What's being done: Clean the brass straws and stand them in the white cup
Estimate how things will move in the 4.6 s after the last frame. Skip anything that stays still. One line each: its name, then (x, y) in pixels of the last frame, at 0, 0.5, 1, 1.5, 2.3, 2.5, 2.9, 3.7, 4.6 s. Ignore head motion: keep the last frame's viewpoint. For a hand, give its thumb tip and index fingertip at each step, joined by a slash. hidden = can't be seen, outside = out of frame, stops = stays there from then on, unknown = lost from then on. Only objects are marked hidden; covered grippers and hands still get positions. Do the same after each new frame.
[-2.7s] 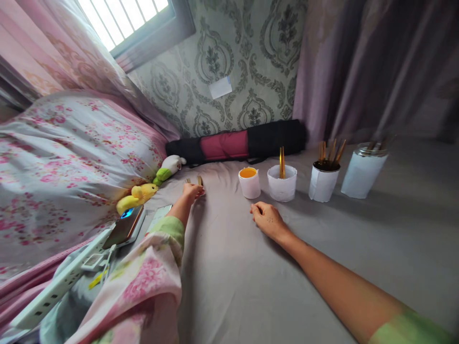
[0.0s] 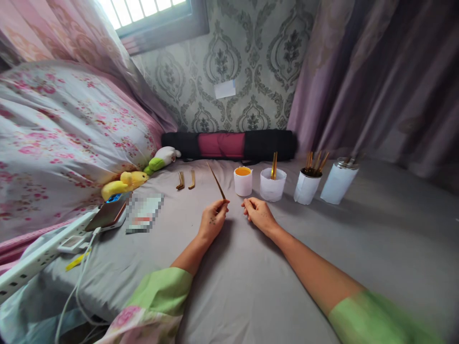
brass straw: (218, 183) (229, 181) (243, 184) (253, 192) (253, 195) (253, 195) (253, 194) (251, 195) (249, 195)
left hand: (228, 205)/(231, 203) (228, 208)/(233, 205) (228, 212)/(234, 207) (228, 216)/(235, 211) (231, 211)/(235, 210) (232, 208)/(235, 209) (233, 207)/(237, 211) (234, 214)/(235, 215) (233, 215)/(234, 215)
right hand: (244, 199)/(241, 206) (243, 197)/(240, 203) (244, 195)/(240, 200) (243, 196)/(240, 200) (246, 195)/(243, 199) (247, 194)/(244, 200) (246, 195)/(244, 201) (243, 197)/(243, 203) (266, 170)/(261, 177)

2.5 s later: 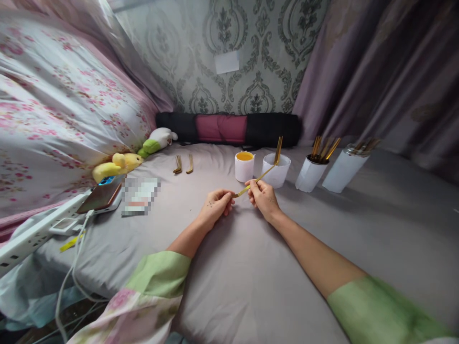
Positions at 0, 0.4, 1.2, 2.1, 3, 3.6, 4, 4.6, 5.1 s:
brass straw: (256, 181) (257, 180) (254, 181) (252, 180) (255, 176) (300, 138) (309, 132) (293, 145) (288, 149)
right hand: (250, 180)/(246, 185) (249, 181)/(246, 186) (246, 183)/(245, 188) (272, 154)/(266, 162) (278, 151)/(274, 157) (337, 109)/(321, 115) (340, 98)/(330, 108) (307, 117)/(300, 124) (296, 128)/(290, 134)

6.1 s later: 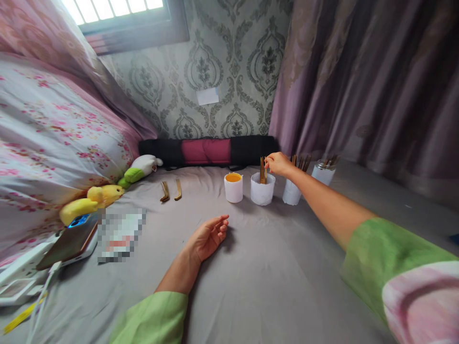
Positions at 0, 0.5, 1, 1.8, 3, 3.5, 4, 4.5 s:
left hand: (223, 218)/(227, 216) (223, 219)/(227, 217) (223, 219)/(226, 217) (223, 218)/(226, 216) (181, 200)/(182, 199) (180, 197)/(180, 196) stops
right hand: (267, 159)/(263, 163) (267, 160)/(265, 166) (262, 156)/(259, 162) (233, 200)/(232, 208) (235, 206)/(233, 214) stops

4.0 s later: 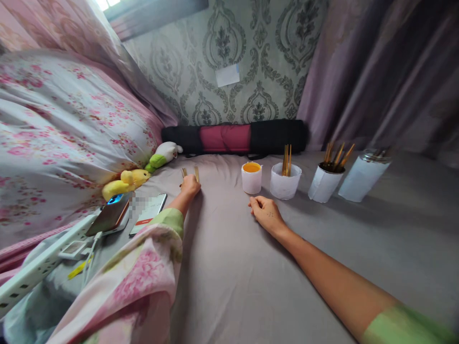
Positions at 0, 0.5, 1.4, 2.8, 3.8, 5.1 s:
brass straw: hidden hidden hidden (200, 175) (210, 184) (225, 185)
left hand: (197, 184)/(197, 182) (197, 185)/(197, 182) (197, 183)/(197, 182) (201, 181)/(203, 182) (218, 195)/(218, 190) (237, 205)/(240, 201)

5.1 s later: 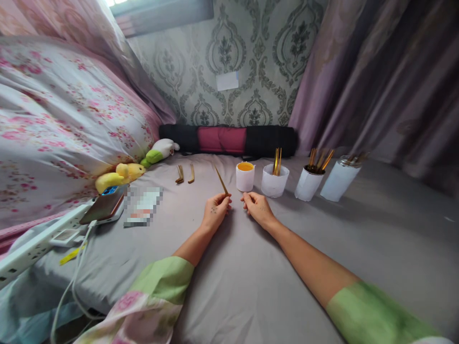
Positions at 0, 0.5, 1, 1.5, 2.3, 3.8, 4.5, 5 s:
brass straw: (221, 180) (231, 173) (245, 175) (255, 186) (255, 187) (257, 185) (257, 186) (252, 185)
left hand: (231, 198)/(233, 196) (234, 201)/(238, 197) (235, 204)/(241, 200) (234, 208)/(242, 203) (234, 209)/(239, 204) (238, 212)/(241, 203) (240, 208)/(243, 204) (240, 208)/(241, 205)
right hand: (244, 193)/(241, 201) (248, 189)/(242, 197) (249, 187)/(243, 194) (252, 187)/(245, 191) (251, 189)/(246, 192) (250, 190)/(247, 192) (251, 189)/(248, 193) (256, 178)/(251, 182)

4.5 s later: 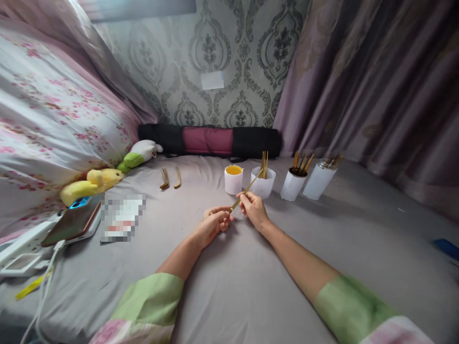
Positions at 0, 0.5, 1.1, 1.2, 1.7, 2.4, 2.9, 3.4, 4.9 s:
brass straw: (247, 190) (242, 190) (249, 190) (252, 190) (269, 191) (277, 160) (277, 152) (269, 158) (262, 166)
left hand: (231, 214)/(233, 209) (230, 214)/(231, 210) (239, 221)/(237, 217) (242, 222)/(240, 218) (257, 219)/(254, 218) (235, 208)/(238, 207) stops
right hand: (241, 194)/(238, 197) (245, 183)/(240, 187) (258, 166)/(254, 174) (262, 165)/(258, 174) (282, 164)/(279, 172) (297, 132)/(293, 140) (289, 125)/(286, 133) (275, 135)/(272, 142) (263, 149)/(260, 154)

